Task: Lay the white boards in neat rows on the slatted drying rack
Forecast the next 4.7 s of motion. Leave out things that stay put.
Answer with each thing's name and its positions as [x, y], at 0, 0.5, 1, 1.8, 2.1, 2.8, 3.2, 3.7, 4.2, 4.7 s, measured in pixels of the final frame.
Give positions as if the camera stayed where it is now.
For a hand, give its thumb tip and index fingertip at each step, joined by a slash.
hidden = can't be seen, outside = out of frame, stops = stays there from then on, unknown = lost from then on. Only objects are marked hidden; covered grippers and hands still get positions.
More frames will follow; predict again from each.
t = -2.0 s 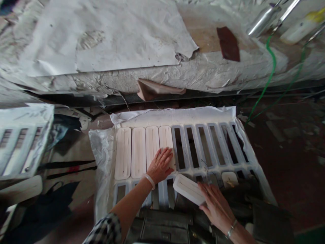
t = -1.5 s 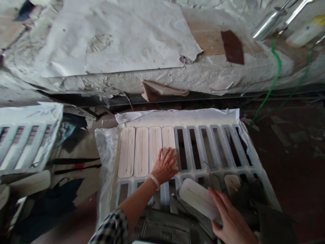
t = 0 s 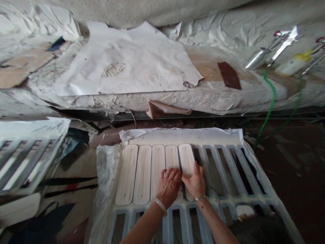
white board with olive pouch attached: hidden hidden hidden outside outside outside [235, 182] [216, 176] [205, 173] [202, 169]
left hand: [179, 181]/[182, 173] [179, 177]/[182, 168] [184, 181]/[183, 168] [186, 182]/[186, 170] [185, 183]/[186, 171] [193, 192]/[191, 174] [194, 194]/[190, 173] [195, 185]/[193, 171] [198, 179]/[197, 166] [199, 180]/[197, 166]
right hand: [185, 173]/[195, 162] [186, 171]/[192, 162] [199, 182]/[200, 176] outside outside outside/[313, 225] [236, 173]/[233, 174] [214, 166]/[214, 170] [204, 163]/[204, 168] [200, 162]/[204, 166]

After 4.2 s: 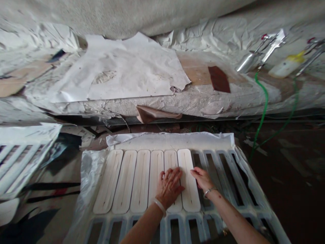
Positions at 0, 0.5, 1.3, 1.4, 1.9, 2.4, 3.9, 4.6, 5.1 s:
white board with olive pouch attached: outside outside outside outside outside outside [206, 180] [203, 177] [206, 180]
left hand: [182, 187]/[182, 172] [183, 189]/[183, 173] [188, 199]/[182, 172] [188, 199]/[182, 172] [188, 200]/[181, 173] [189, 200]/[189, 178] [194, 183]/[195, 170] [196, 183]/[196, 169] [198, 185]/[197, 169]
right hand: [190, 170]/[191, 174] [186, 168]/[191, 173] outside outside outside outside/[278, 238] [206, 173]/[207, 180] [204, 173]/[209, 181] [213, 187]/[218, 193]

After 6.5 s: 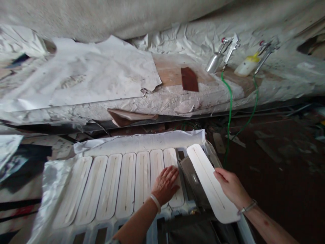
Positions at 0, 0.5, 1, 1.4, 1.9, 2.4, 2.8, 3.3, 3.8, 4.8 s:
white board with olive pouch attached: [212, 183] [205, 173] [197, 177] [189, 174] [189, 175] [189, 175] [187, 176] [187, 173] stops
left hand: [178, 187]/[179, 172] [179, 186]/[179, 173] [179, 181]/[180, 171] [179, 180]/[181, 169] [180, 176]/[180, 163] [181, 169]/[180, 155] [182, 170]/[182, 157] [188, 183]/[188, 167] [187, 184]/[188, 167] [184, 196]/[187, 181]
right hand: [215, 172]/[211, 174] [208, 165]/[205, 167] [200, 170]/[197, 172] [192, 169]/[192, 173] [189, 169]/[193, 175] [190, 170]/[194, 176] [190, 170]/[192, 174] [193, 175]/[194, 174] [192, 202]/[188, 182] [209, 243]/[205, 225]

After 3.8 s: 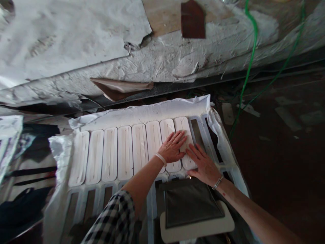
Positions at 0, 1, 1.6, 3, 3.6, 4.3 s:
white board with olive pouch attached: [197, 226] [197, 226] [197, 226] [197, 226] [197, 226] [231, 175]
left hand: [185, 153]/[187, 137] [181, 163]/[185, 150] [181, 164]/[180, 147] [179, 142]/[179, 129] [180, 143]/[179, 130] [184, 144]/[184, 133]
right hand: [190, 168]/[186, 151] [202, 202]/[199, 188] [192, 162]/[191, 155] [186, 143]/[182, 134] [195, 196]/[187, 182] [247, 183]/[238, 179]

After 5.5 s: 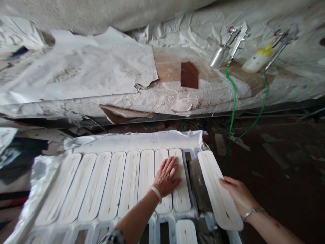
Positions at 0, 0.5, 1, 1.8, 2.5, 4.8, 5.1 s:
white board with olive pouch attached: [220, 190] [197, 180] stops
white board with olive pouch attached: outside outside outside outside outside [257, 215] [227, 180]
left hand: [178, 178]/[178, 166] [178, 177]/[180, 165] [181, 176]/[181, 164] [191, 182]/[189, 165] [190, 183]/[189, 165] [193, 181]/[190, 166] [193, 181]/[189, 166]
right hand: [217, 179]/[215, 180] [201, 173]/[200, 173] [198, 175]/[198, 180] outside outside [263, 232]/[266, 203] [232, 189]/[234, 167]

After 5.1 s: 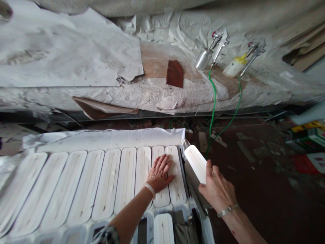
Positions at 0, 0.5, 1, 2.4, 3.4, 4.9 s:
white board with olive pouch attached: [202, 173] [196, 169] [189, 171] stops
left hand: [174, 176]/[172, 162] [173, 175]/[172, 162] [174, 173]/[174, 161] [180, 167]/[181, 155] [181, 168]/[180, 155] outside
right hand: [207, 181]/[210, 162] [195, 174]/[204, 161] [186, 173]/[195, 162] [186, 173]/[194, 164] [185, 194]/[190, 180] outside

